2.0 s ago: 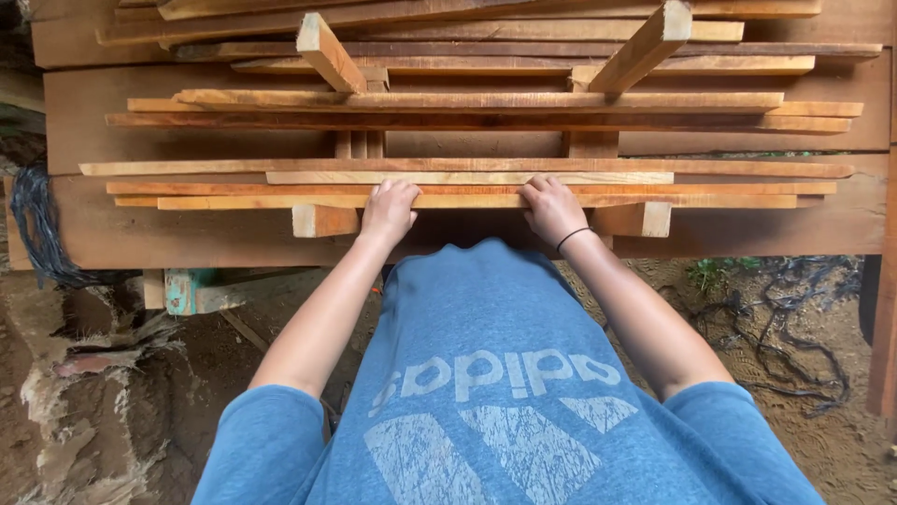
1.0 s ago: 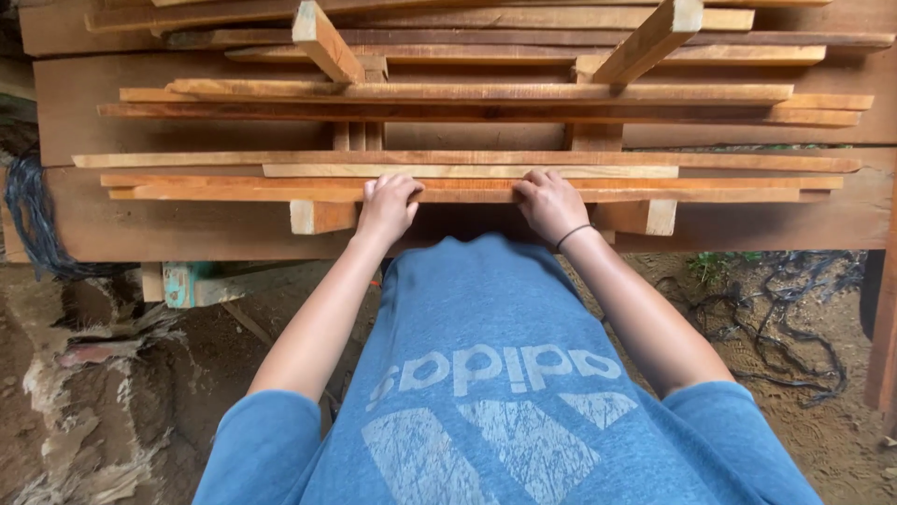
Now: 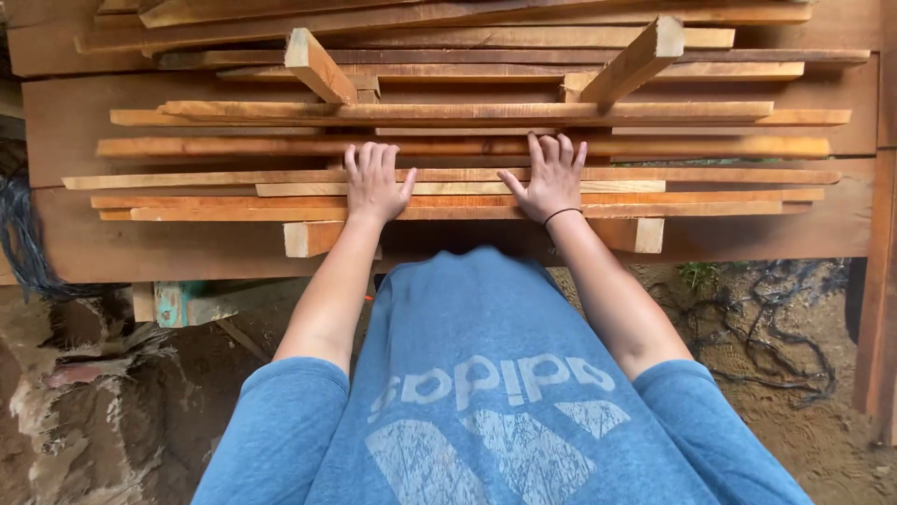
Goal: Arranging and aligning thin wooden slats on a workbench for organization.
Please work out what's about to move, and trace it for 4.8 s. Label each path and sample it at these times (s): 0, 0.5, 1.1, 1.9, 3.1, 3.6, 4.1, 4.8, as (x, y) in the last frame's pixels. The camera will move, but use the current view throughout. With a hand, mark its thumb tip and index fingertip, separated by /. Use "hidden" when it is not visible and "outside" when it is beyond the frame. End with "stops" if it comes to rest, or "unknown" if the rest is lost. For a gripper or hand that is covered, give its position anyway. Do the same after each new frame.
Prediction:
dark reddish wooden slat: (464, 146) (468, 159) (483, 159) (475, 181) (470, 188) (468, 188) (469, 198) (468, 197)
left hand: (415, 171)/(395, 149) (417, 173)/(392, 152) (415, 171)/(395, 150) (406, 183)/(395, 184) (414, 198)/(407, 185) (425, 200)/(409, 183) (433, 213)/(426, 194) (431, 175)/(422, 176)
right hand: (501, 174)/(530, 134) (506, 171)/(531, 148) (514, 165)/(532, 150) (506, 182)/(526, 182) (499, 198)/(507, 181) (499, 193)/(506, 167) (500, 212)/(509, 192) (497, 194)/(507, 174)

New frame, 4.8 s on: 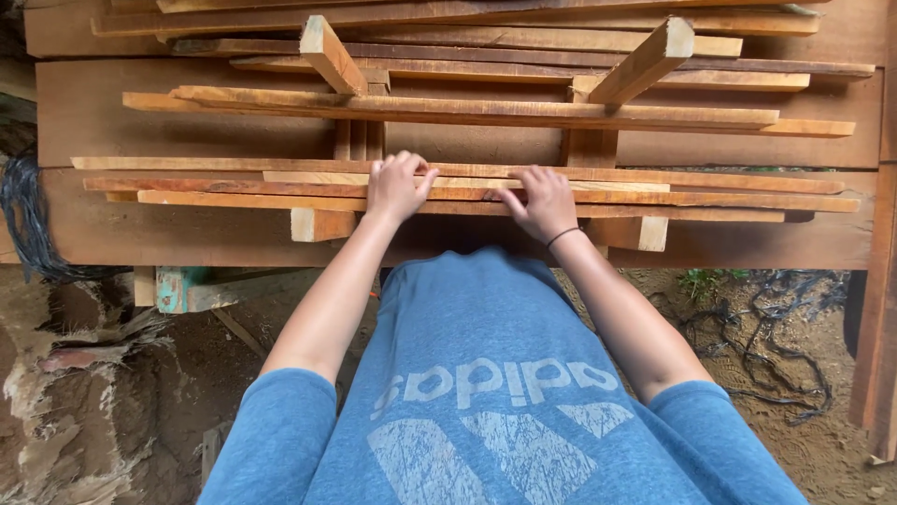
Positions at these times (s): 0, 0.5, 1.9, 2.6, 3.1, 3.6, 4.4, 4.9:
wooden slat with jagged pointed end: (474, 108) (473, 133) (472, 149) (472, 149) (472, 149) (472, 149) (472, 150) (480, 157)
longest golden wooden slat: (489, 119) (489, 119) (483, 126) (486, 173) (489, 179) stops
left hand: (434, 172)/(425, 173) (430, 144)/(407, 110) (426, 138)/(413, 120) (432, 172)/(419, 155) (432, 180)/(420, 174) (447, 191)/(435, 173) (434, 155)/(414, 129) (427, 140)/(411, 152)
right hand: (499, 193)/(511, 174) (502, 140)/(527, 113) (508, 142)/(518, 128) (499, 173)/(516, 157) (490, 197)/(508, 174) (493, 185)/(507, 175) (494, 148)/(517, 143) (490, 156)/(520, 153)

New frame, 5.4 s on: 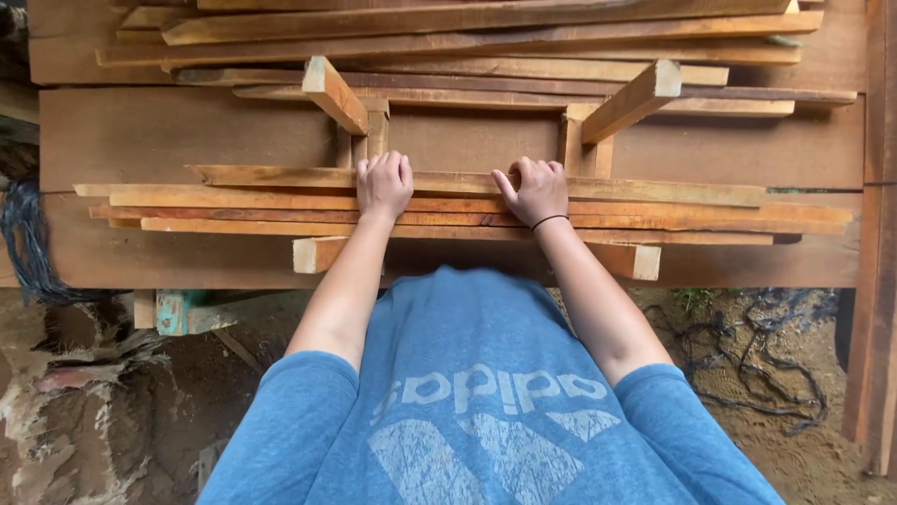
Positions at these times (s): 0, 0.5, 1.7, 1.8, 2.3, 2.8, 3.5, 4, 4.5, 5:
medium orange wooden slat: (458, 233) (458, 233) (462, 227) (461, 232) (460, 227) (459, 230) (459, 230) (466, 195) (476, 176) (473, 191)
long pale-ended wooden slat: hidden hidden (457, 192) (457, 197) (456, 192) (456, 195) (456, 196) (464, 161) (476, 147) hidden
dark reddish wooden slat: (467, 220) (467, 220) (473, 214) (470, 219) (470, 214) (468, 217) (469, 217) (479, 183) (493, 165) (478, 162)
wooden slat with jagged pointed end: (476, 182) (469, 192) (471, 187) (468, 193) (469, 187) (467, 191) (467, 190) (478, 154) (485, 137) (472, 134)
longest golden wooden slat: (481, 205) (481, 205) (487, 200) (484, 206) (483, 201) (482, 204) (483, 204) (495, 169) (504, 152) (490, 149)
left hand: (406, 158)/(399, 170) (420, 183)/(411, 193) (422, 239)/(419, 180) (423, 245)/(418, 184) (422, 239)/(420, 176) (426, 242)/(422, 176) (412, 240)/(420, 175) (412, 207)/(412, 145) (416, 191)/(421, 127) (419, 231)/(401, 180)
right hand: (495, 176)/(515, 174) (488, 197)/(506, 187) (496, 243)/(497, 178) (497, 249)/(496, 181) (495, 243)/(492, 174) (492, 244)/(486, 178) (499, 241)/(488, 181) (499, 204)/(488, 146) (500, 188)/(490, 126) (503, 239)/(517, 191)

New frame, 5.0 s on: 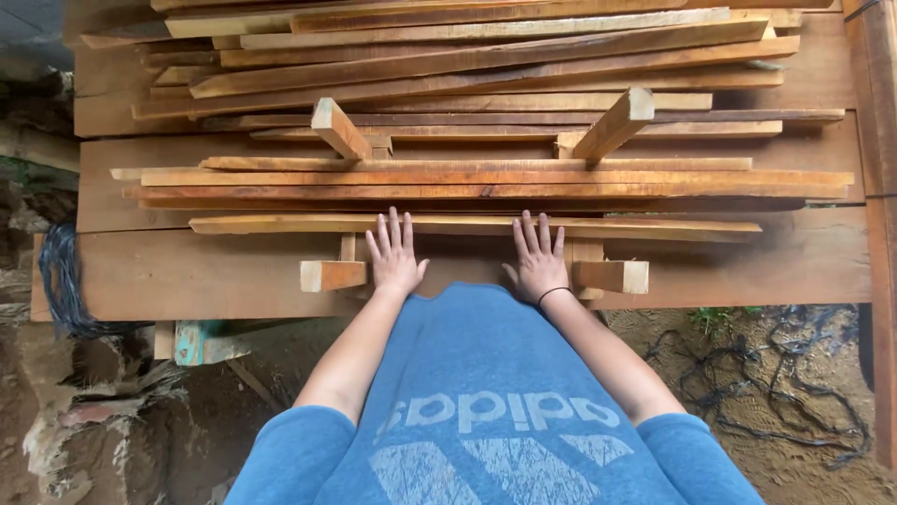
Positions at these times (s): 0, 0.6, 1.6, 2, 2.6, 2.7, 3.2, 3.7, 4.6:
medium orange wooden slat: (474, 223) (470, 252) (475, 264) (471, 267) (468, 260) stops
long orange wooden slat: hidden hidden hidden hidden hidden hidden (463, 223) (459, 243) (457, 250)
left hand: (424, 263)/(405, 215) (422, 259)/(409, 239) (422, 275)/(413, 262) (424, 272)/(415, 261) (430, 245)/(413, 217) (429, 245)/(413, 217) (419, 233)/(406, 217) (426, 242)/(417, 242) (435, 238)/(417, 206)
right hand: (506, 268)/(517, 221) (511, 256)/(517, 241) (519, 272)/(520, 253) (509, 267)/(518, 262) (501, 253)/(520, 220) (499, 259)/(518, 224) (519, 231)/(533, 216) (506, 249)/(522, 236) (508, 240)/(533, 200)

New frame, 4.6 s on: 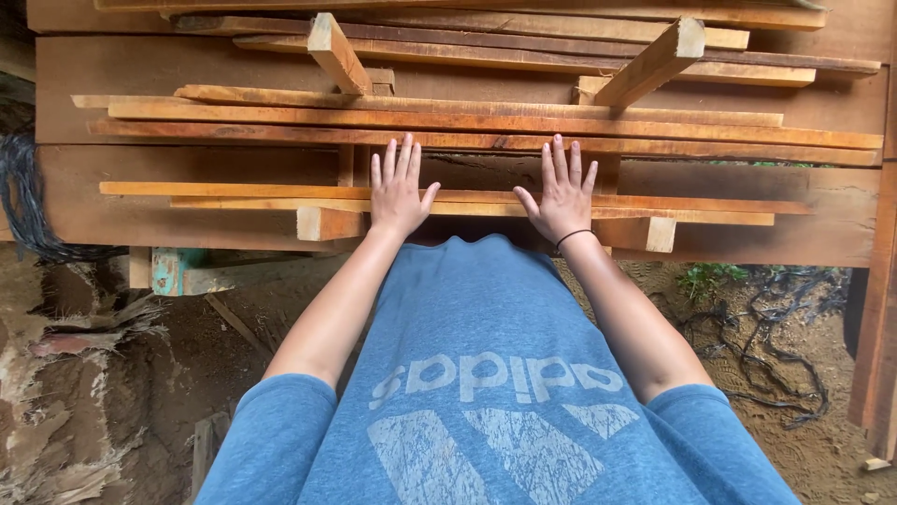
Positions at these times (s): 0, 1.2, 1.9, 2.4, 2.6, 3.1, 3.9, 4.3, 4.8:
dark reddish wooden slat: (482, 142) (482, 142) (482, 142) (468, 142) (467, 155) (468, 162) stops
left hand: (437, 183)/(418, 146) (427, 177)/(414, 176) (434, 175)/(424, 152) (443, 162)/(417, 143) (446, 164)/(417, 148) (431, 170)/(417, 156) (434, 170)/(426, 146) (418, 141)/(414, 111) (434, 172)/(418, 161)
right hand: (516, 189)/(547, 145) (515, 181)/(534, 176) (522, 174)/(538, 156) (511, 155)/(543, 153) (508, 151)/(540, 153) (515, 174)/(538, 160) (520, 166)/(537, 143) (533, 148)/(543, 116) (511, 171)/(531, 163)

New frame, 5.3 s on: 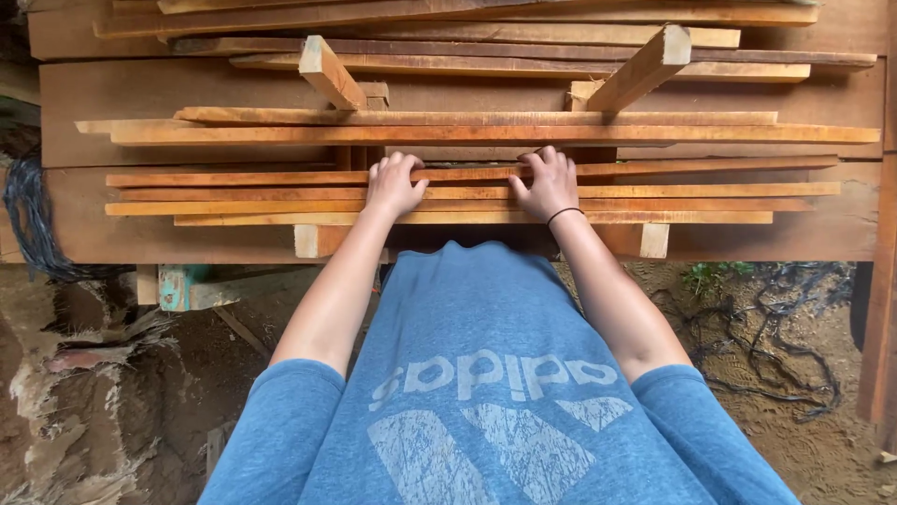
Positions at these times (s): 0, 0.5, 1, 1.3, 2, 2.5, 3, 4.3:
longest golden wooden slat: (495, 135) (495, 135) (491, 138) (489, 176) (486, 224) (485, 218) (487, 214) (480, 214)
left hand: (426, 183)/(419, 167) (429, 188)/(418, 179) (424, 156)/(420, 126) (417, 192)/(414, 169) (413, 237)/(411, 218) (408, 230)/(414, 213) (409, 229)/(412, 206) (424, 185)/(412, 177)
right hand: (512, 181)/(525, 160) (506, 191)/(521, 174) (534, 156)/(544, 126) (538, 189)/(543, 163) (530, 235)/(532, 215) (530, 233)/(533, 214) (532, 234)/(534, 205) (509, 185)/(528, 177)

